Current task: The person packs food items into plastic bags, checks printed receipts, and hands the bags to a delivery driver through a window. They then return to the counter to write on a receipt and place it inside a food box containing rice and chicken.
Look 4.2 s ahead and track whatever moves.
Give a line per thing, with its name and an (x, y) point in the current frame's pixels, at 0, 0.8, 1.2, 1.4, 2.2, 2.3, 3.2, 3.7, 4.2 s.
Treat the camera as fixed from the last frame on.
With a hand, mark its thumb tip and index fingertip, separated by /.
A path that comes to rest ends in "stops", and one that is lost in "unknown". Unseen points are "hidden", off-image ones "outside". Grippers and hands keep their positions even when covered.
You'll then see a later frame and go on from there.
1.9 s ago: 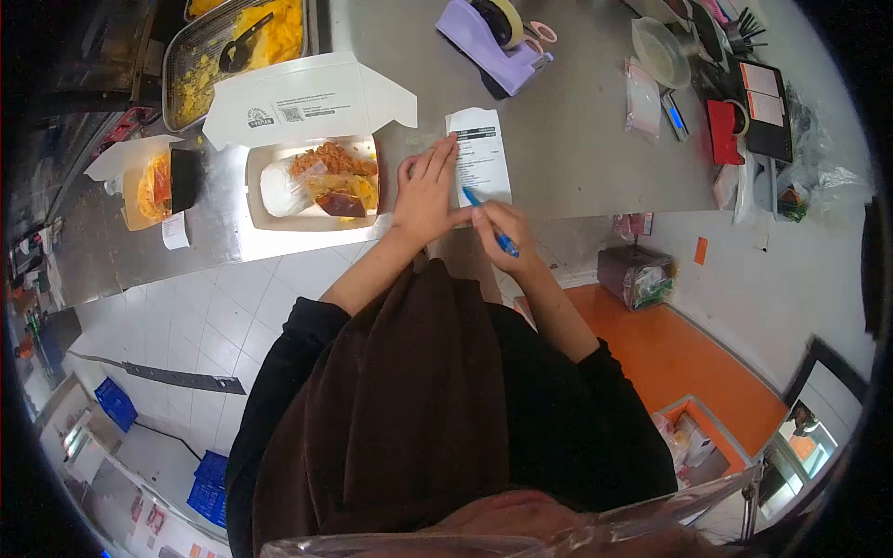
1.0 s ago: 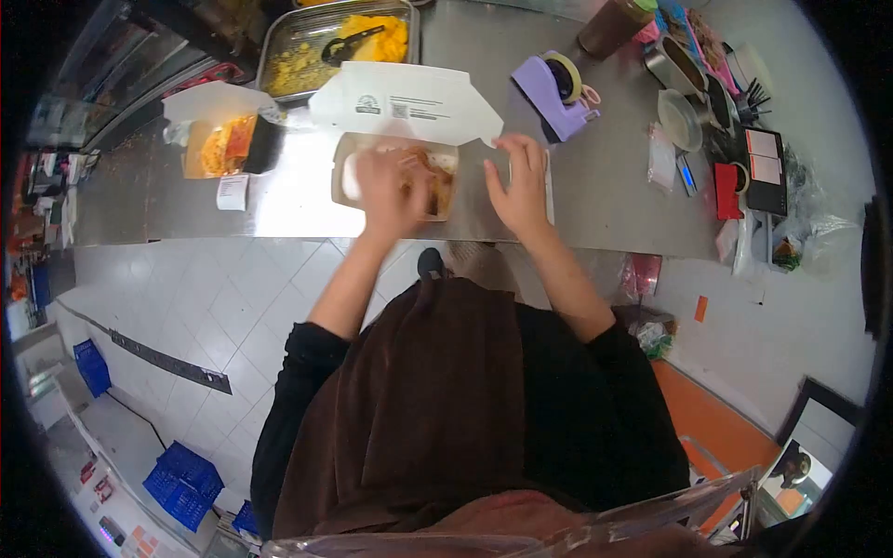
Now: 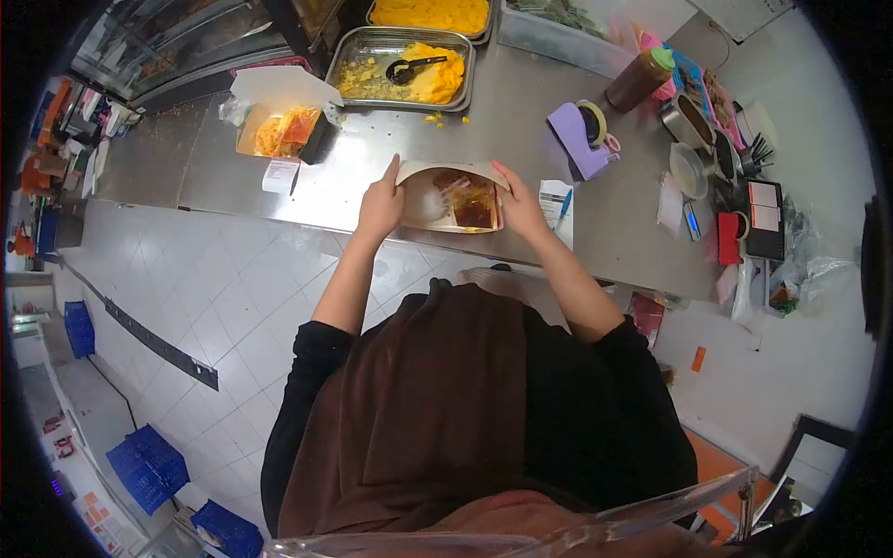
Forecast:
cream cardboard food box: (449, 197) (452, 193) (451, 193) (454, 196) (451, 192) (452, 192) (487, 211) stops
printed paper receipt: (557, 218) (557, 218) (557, 218) (557, 218) (557, 218) (557, 218) (565, 209) (520, 207) (521, 201)
small clear sauce packet: (467, 204) (462, 221) (469, 212) (469, 212) hidden hidden hidden hidden hidden
left hand: (398, 185)/(400, 165) (396, 169)/(394, 161) (388, 192)/(391, 176) (398, 191)/(402, 178) (423, 229)/(432, 180) (424, 225)/(432, 181) (497, 252)/(496, 218) (514, 257)/(507, 208) (503, 245)/(502, 200)
right hand: (494, 186)/(495, 164) (479, 234)/(476, 226) (509, 181)/(525, 156) (501, 186)/(507, 166) (478, 227)/(468, 188) (478, 223)/(463, 196) (562, 216)/(571, 197) (573, 176)/(597, 159) (606, 166)/(602, 160)

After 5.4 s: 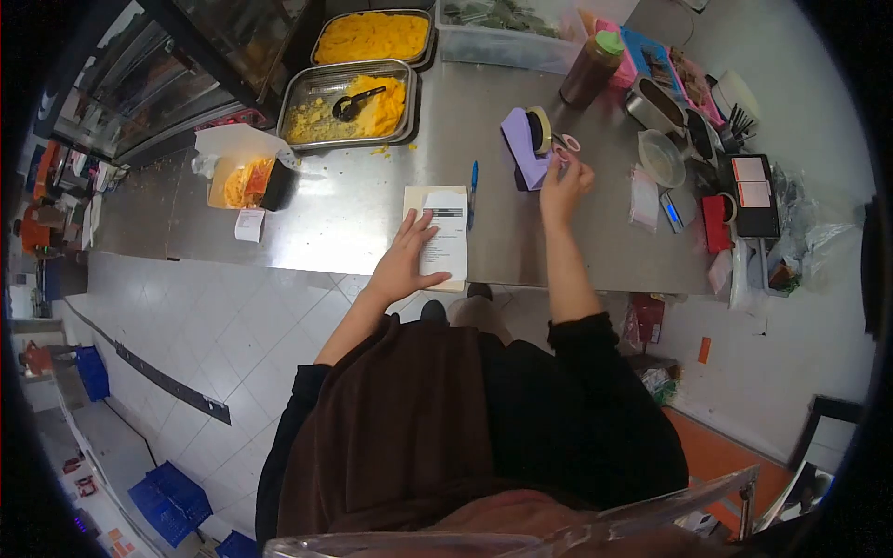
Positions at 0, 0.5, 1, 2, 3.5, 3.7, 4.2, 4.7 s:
cream cardboard food box: (435, 237) (435, 236) (432, 239) (615, 234) (641, 183) stops
printed paper receipt: (445, 237) (443, 236) (442, 251) (624, 235) (644, 180) stops
clear plastic bag: hidden hidden hidden hidden (848, 310) (767, 248) (724, 236) (713, 248)
clear plastic bag: hidden hidden hidden hidden hidden hidden (734, 304) (757, 270)
left hand: (445, 275)/(435, 227) (444, 275)/(433, 228) (442, 274)/(426, 232) (595, 259)/(591, 223) (749, 293)/(755, 285) (752, 270)/(746, 255) (724, 262)/(725, 225) (698, 282)/(700, 270)
right hand: (540, 163)/(561, 153) (553, 180)/(550, 181) (420, 216)/(421, 192) (712, 282)/(710, 277) (814, 299)/(818, 297) (749, 306)/(753, 297) (738, 300)/(739, 306) (757, 278)/(761, 275)

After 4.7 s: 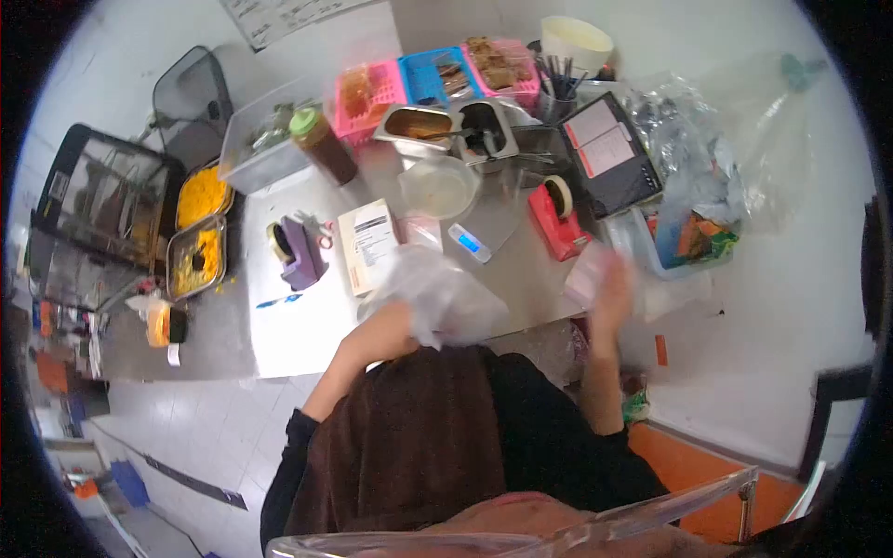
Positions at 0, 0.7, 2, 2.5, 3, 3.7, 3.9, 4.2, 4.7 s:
clear plastic bag: (435, 293) (205, 202) (253, 212) stops
clear plastic bag: (603, 268) (461, 280) (352, 333) (370, 295) (398, 339) (359, 311) (390, 329) (373, 369) (431, 343)
left hand: (434, 340)/(445, 321) (194, 211)/(199, 220) (346, 338)/(341, 331) (447, 317)/(434, 307) (341, 304)/(347, 312) (292, 314)/(289, 302) (321, 344)/(320, 331) (260, 355)/(278, 327) (332, 325)/(341, 331)
right hand: (602, 282)/(617, 270) (489, 283)/(491, 278) (457, 325)/(440, 308) (449, 302)/(445, 304) (522, 301)/(536, 307) (501, 276)/(490, 255) (512, 266)/(504, 253) (496, 354)/(478, 343) (507, 333)/(502, 324)

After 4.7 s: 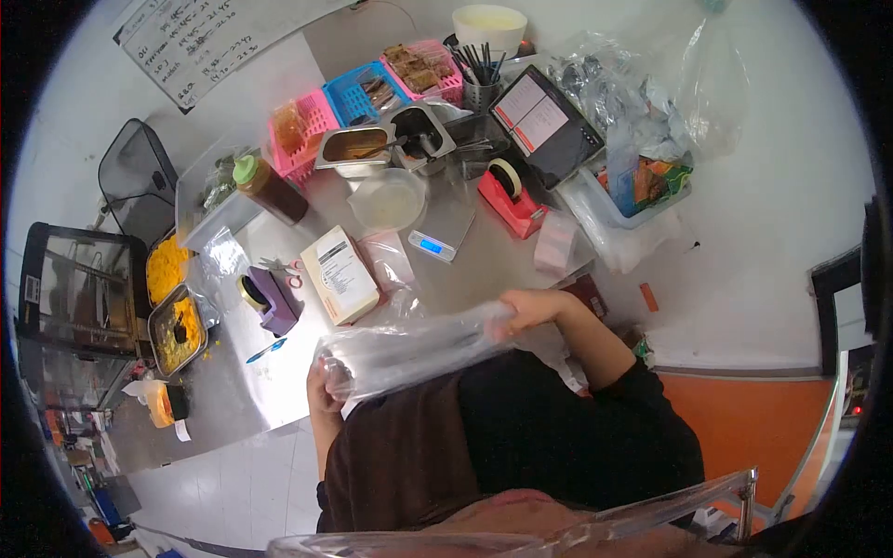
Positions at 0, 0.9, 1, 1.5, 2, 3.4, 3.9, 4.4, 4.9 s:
cream cardboard food box: (340, 275) (337, 280) (335, 280) (428, 317) (413, 311) (413, 311) (413, 311) (413, 311) (402, 324)
printed paper receipt: (346, 272) (344, 276) (342, 278) (432, 324) (418, 316) (418, 316) (418, 316) (418, 316) (410, 330)
clear plastic bag: (414, 349) (381, 303) (381, 303) (381, 303) (410, 302) (397, 298) (400, 309) (394, 323) (364, 353)
left hand: (320, 359)/(330, 362) (323, 318)/(350, 309) (320, 326)/(344, 316) (390, 338)/(389, 334) (374, 338)/(353, 323) (399, 362)/(380, 356) (401, 380)/(408, 379) (371, 359)/(376, 366) (287, 342)/(293, 329)
right hand: (489, 321)/(482, 314) (311, 249)/(326, 242) (314, 251)/(331, 243) (469, 315)/(475, 294) (473, 291)/(478, 265) (450, 103)/(450, 101) (436, 119)/(438, 116) (436, 340)/(454, 330) (438, 199)/(433, 213)

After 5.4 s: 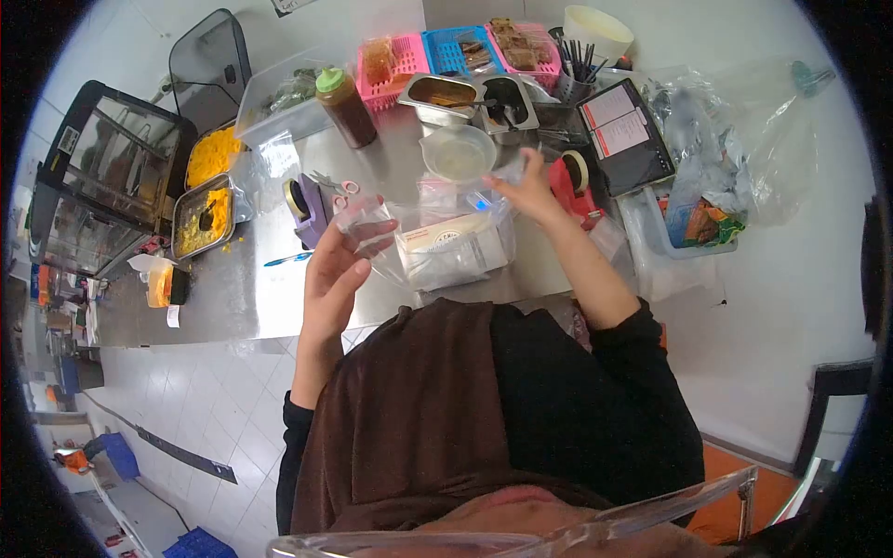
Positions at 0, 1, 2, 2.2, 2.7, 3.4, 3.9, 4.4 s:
cream cardboard food box: (451, 251) (460, 239) (417, 211) (394, 229) (392, 235) (430, 248) stops
printed paper receipt: (455, 259) hidden (425, 211) (403, 223) (398, 227) (443, 240) stops
clear plastic bag: (440, 247) (452, 234) (415, 207) (393, 217) (386, 224) (431, 259) (414, 256) (414, 259)
left hand: (372, 263)/(365, 200) (473, 264)/(454, 208) (387, 208)/(381, 200) (376, 224)/(371, 221) (375, 231)/(375, 230) (419, 262)/(415, 252) (409, 259)/(413, 252) (409, 262)/(413, 252)
right hand: (489, 175)/(522, 154) (368, 294)/(351, 229) (559, 117)/(555, 125) (548, 143)/(551, 143) (556, 135)/(558, 133) (431, 259)/(429, 247) (424, 265)/(417, 257) (427, 255)/(418, 244)

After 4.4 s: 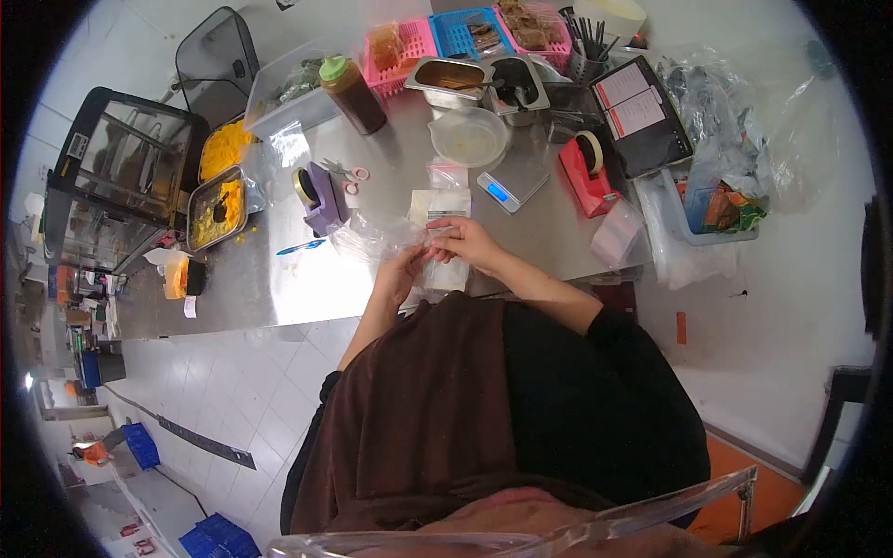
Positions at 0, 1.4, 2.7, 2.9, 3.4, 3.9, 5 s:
clear plastic bag: (423, 244) (430, 236) (429, 237) (430, 236) (430, 232) (464, 247) (464, 247)
left hand: (417, 247)/(422, 237) (429, 247)/(425, 238) (419, 247)/(414, 232) (419, 244)/(414, 229) (422, 243)/(410, 227) (460, 233)/(409, 202) (583, 336)/(599, 332)
right hand: (434, 240)/(426, 229) (437, 234)/(435, 232) (618, 201)/(617, 203) (621, 198)/(619, 201) (616, 192)/(634, 177) (698, 293)/(736, 307) unknown

